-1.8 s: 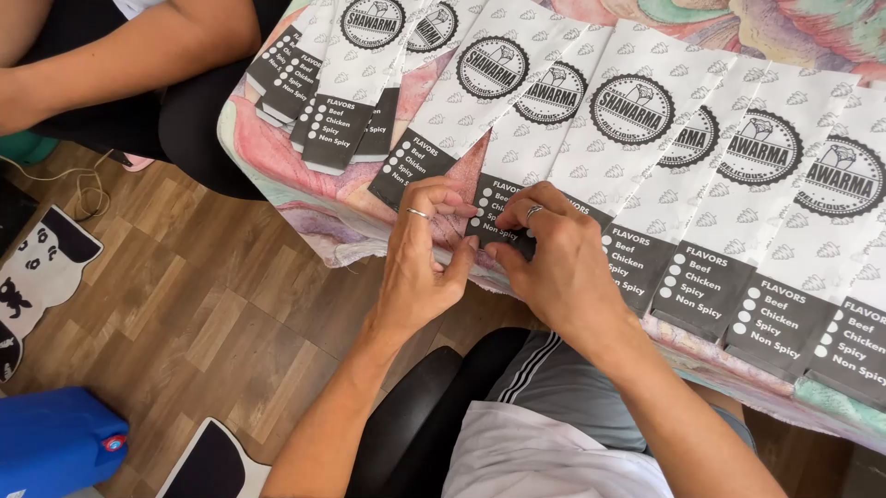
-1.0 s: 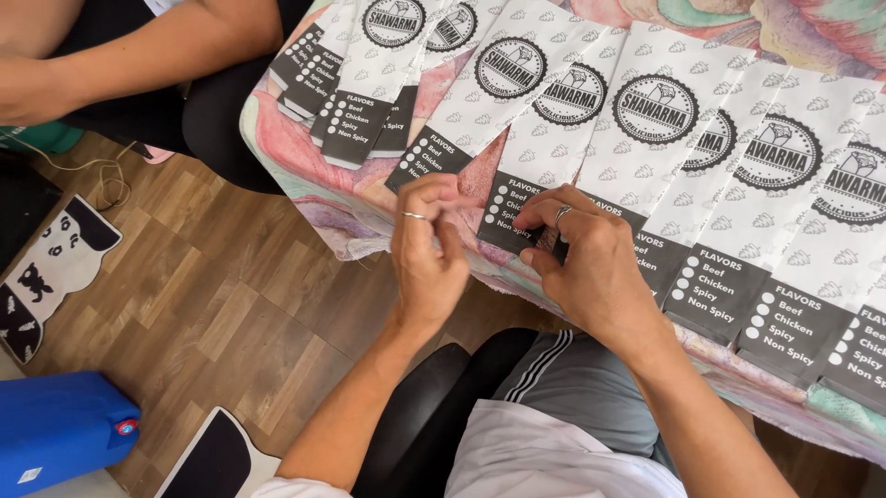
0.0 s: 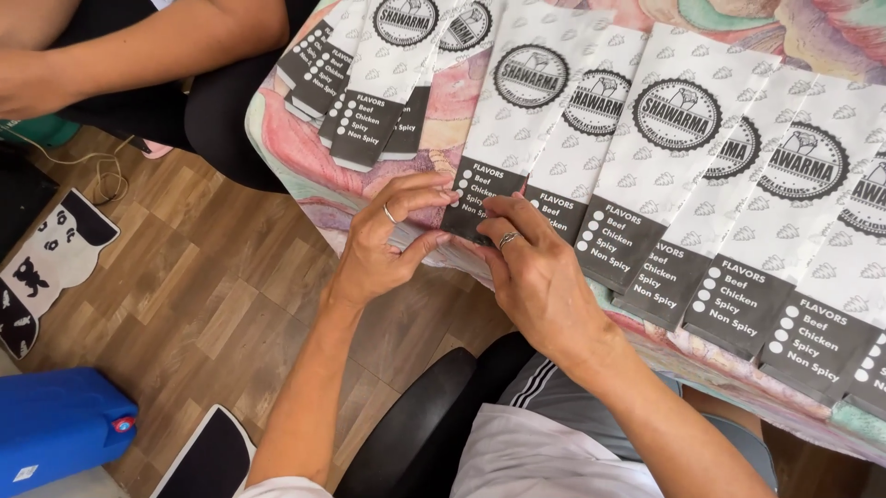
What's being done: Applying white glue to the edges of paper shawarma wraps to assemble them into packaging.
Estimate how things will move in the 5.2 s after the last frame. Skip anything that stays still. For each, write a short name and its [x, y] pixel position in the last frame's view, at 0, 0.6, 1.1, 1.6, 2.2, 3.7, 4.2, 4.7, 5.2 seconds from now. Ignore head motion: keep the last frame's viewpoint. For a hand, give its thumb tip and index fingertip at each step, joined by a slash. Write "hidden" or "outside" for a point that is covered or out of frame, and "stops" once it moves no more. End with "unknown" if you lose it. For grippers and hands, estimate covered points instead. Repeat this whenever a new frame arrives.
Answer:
bundle of shawarma paper wrappers: [753, 219] [753, 219] [753, 219] [753, 219] [753, 219] [714, 219] [713, 215] [702, 218] [686, 230]
shawarma paper wrapper: [516, 113] [521, 114] [520, 117] [521, 113] [579, 129] hidden hidden hidden hidden
left hand: [451, 228]/[451, 199] [452, 218]/[448, 221] [454, 225]/[446, 167] [481, 224]/[441, 169] [464, 205]/[483, 185] outside/[780, 125] [884, 277]/[794, 153] [829, 258]/[775, 155] [787, 376]/[744, 212]
right hand: [478, 243]/[480, 227] [480, 232]/[490, 242] [472, 228]/[477, 206] [491, 242]/[487, 214] [533, 241]/[518, 222] outside outside outside outside

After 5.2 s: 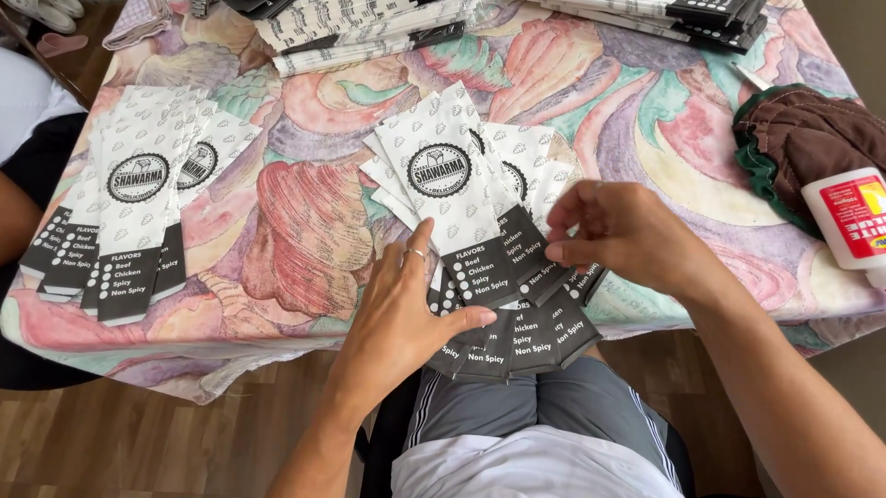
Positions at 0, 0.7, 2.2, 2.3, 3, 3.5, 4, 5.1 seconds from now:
bundle of shawarma paper wrappers: [478, 232] [503, 208] [460, 164] [458, 164] [470, 171] [507, 244] [488, 234] [482, 261]
left hand: [496, 316]/[424, 219] [495, 250]/[464, 203] [430, 189]/[426, 186] [430, 190]/[424, 190] [488, 220]/[476, 227] [452, 247]/[413, 170] [474, 236]/[437, 175] [475, 248]/[431, 179]
right hand: [548, 253]/[555, 236] [522, 209]/[540, 62] [624, 232]/[616, 174] [635, 250]/[624, 178] [589, 281]/[634, 170] [630, 252]/[657, 184] [710, 223]/[710, 211] [688, 249]/[715, 194]

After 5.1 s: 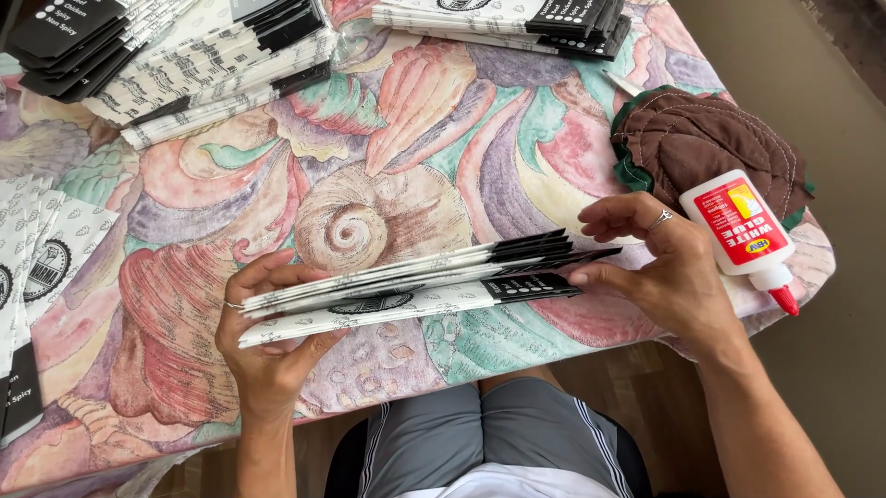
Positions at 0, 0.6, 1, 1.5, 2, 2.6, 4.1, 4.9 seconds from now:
right hand: [570, 282]/[587, 220] [575, 275]/[580, 236] [572, 260]/[578, 249] [584, 257]/[586, 257] [590, 255]/[591, 234] [591, 276]/[589, 239] [583, 257]/[586, 247] [598, 256]/[599, 243]

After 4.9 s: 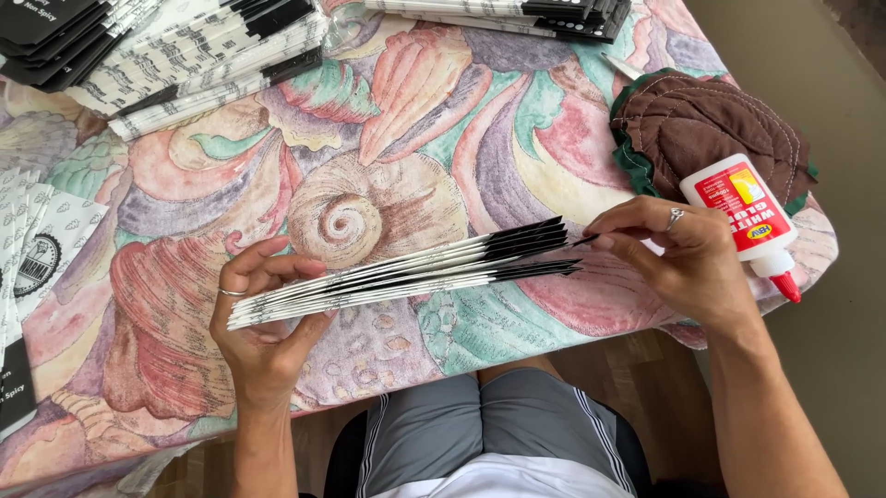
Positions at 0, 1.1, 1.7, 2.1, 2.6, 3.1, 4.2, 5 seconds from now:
bundle of shawarma paper wrappers: [404, 274] [404, 270] [402, 270] [401, 270] [413, 280] [410, 294] [255, 377] [246, 202]
left hand: [332, 302]/[282, 243] [334, 297]/[284, 241] [334, 298]/[283, 242] [334, 296]/[284, 241] [341, 304]/[286, 246] [349, 305]/[306, 252] [510, 231]/[467, 257] [417, 124]/[420, 131]
right hand: [596, 243]/[597, 230] [580, 247]/[581, 234] [583, 255]/[585, 250] [592, 254]/[588, 212] [547, 267]/[549, 237] [566, 265]/[571, 258] [558, 282]/[584, 178] [483, 181]/[506, 176]

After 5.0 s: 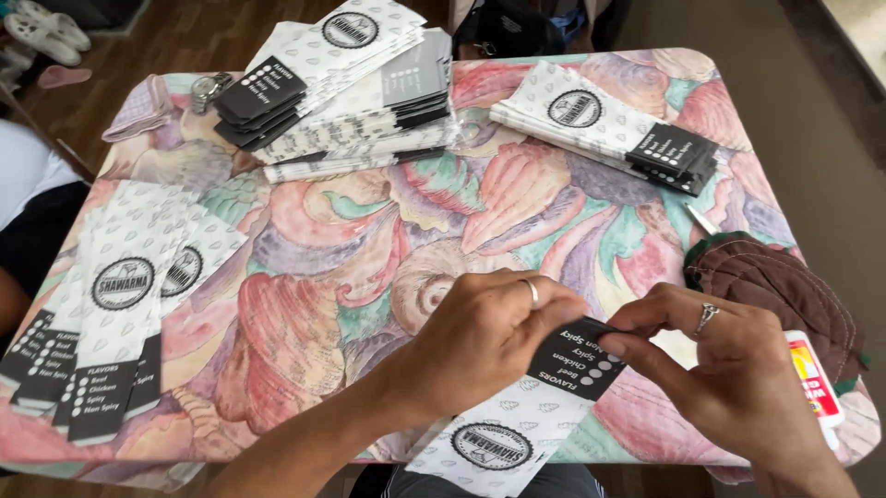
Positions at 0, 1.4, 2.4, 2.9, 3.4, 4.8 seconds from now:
bundle of shawarma paper wrappers: [523, 408] [542, 305] [535, 294] [487, 137] [487, 137] hidden
fanned pile of shawarma paper wrappers: [118, 307] [118, 307] [118, 307] [118, 307] [178, 299] [222, 294]
left hand: [583, 316]/[574, 308] [471, 327]/[455, 273] [428, 282]/[406, 243] [97, 307]/[72, 296] [284, 324]/[229, 290] [566, 455]/[558, 442]
right hand: [606, 347]/[624, 346] [603, 325]/[612, 279] [658, 308]/[666, 284] unknown

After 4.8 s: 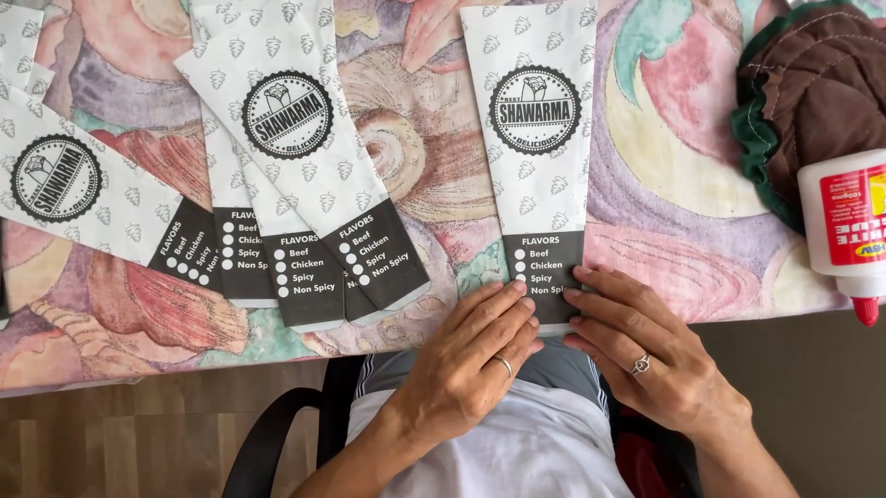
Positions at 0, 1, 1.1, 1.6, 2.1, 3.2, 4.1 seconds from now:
shawarma paper wrapper: [537, 159] [535, 159] [535, 162] [645, 144] [685, 144] stops
shawarma paper wrapper: [313, 155] [313, 155] [313, 155] [311, 159] [522, 163] [571, 158] [564, 167]
shawarma paper wrapper: [288, 194] [288, 194] [288, 194] [288, 194] [364, 200] [311, 190] [311, 190]
left hand: [546, 338]/[537, 325] [560, 313]/[540, 309] [535, 309]/[541, 307] [409, 289]/[417, 228] [493, 319]/[490, 284] [536, 349]/[550, 325] [558, 328]/[551, 328]
right hand: [569, 345]/[574, 325] [571, 318]/[573, 307] [575, 319]/[573, 306] [644, 297]/[633, 281] [532, 359]/[536, 319] [568, 352]/[578, 329] [584, 331]/[590, 331]

